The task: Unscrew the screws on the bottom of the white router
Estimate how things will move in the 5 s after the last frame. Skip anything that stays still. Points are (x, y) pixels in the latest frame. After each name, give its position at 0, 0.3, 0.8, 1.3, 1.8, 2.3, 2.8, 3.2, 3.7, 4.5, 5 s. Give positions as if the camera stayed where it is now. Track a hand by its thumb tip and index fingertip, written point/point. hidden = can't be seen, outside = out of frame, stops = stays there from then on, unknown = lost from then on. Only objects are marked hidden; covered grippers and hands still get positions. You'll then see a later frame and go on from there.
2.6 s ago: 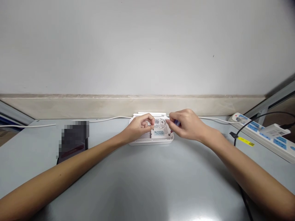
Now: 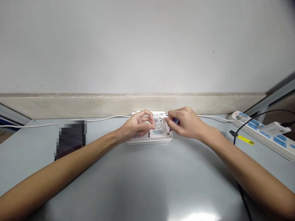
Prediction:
right hand: (168, 120)/(175, 125) (167, 120)/(175, 125) (173, 125)/(173, 127) (172, 124)/(172, 126) (173, 122)/(171, 125) (172, 123)/(170, 125) (172, 122)/(171, 124) (173, 122)/(171, 124) (172, 122)/(170, 124) (171, 123)/(169, 125) (170, 123)/(170, 125)

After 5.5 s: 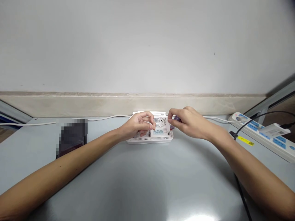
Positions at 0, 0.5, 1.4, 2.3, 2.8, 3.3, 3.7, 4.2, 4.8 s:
right hand: (173, 121)/(172, 125) (171, 127)/(167, 125) (173, 129)/(169, 129) (173, 128)/(168, 124) (173, 120)/(176, 125) (172, 119)/(170, 122) (175, 126)/(167, 124) (176, 127)/(168, 125) (176, 125)/(169, 122)

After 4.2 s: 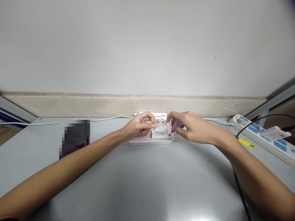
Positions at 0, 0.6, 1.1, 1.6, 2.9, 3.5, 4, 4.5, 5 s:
left hand: (156, 127)/(152, 123) (156, 126)/(152, 123) (156, 128)/(153, 123) (157, 129)/(153, 123) (152, 130)/(154, 122) (148, 130)/(155, 121) (153, 127)/(153, 123) stops

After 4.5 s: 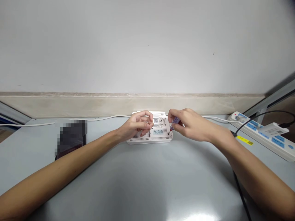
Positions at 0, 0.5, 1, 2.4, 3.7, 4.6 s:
right hand: (176, 126)/(172, 125) (174, 126)/(172, 125) (175, 126)/(172, 125) (175, 126)/(172, 126) (167, 125)/(166, 123) (172, 125)/(169, 124)

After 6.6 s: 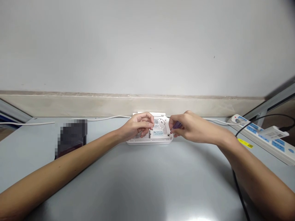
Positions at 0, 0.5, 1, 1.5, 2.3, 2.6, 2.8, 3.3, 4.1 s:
right hand: (175, 131)/(173, 133) (166, 119)/(174, 125) (172, 131)/(175, 137) (170, 123)/(176, 130) (171, 122)/(177, 130) (173, 131)/(168, 132) (172, 131)/(171, 134) (168, 128)/(172, 131) (175, 128)/(174, 131)

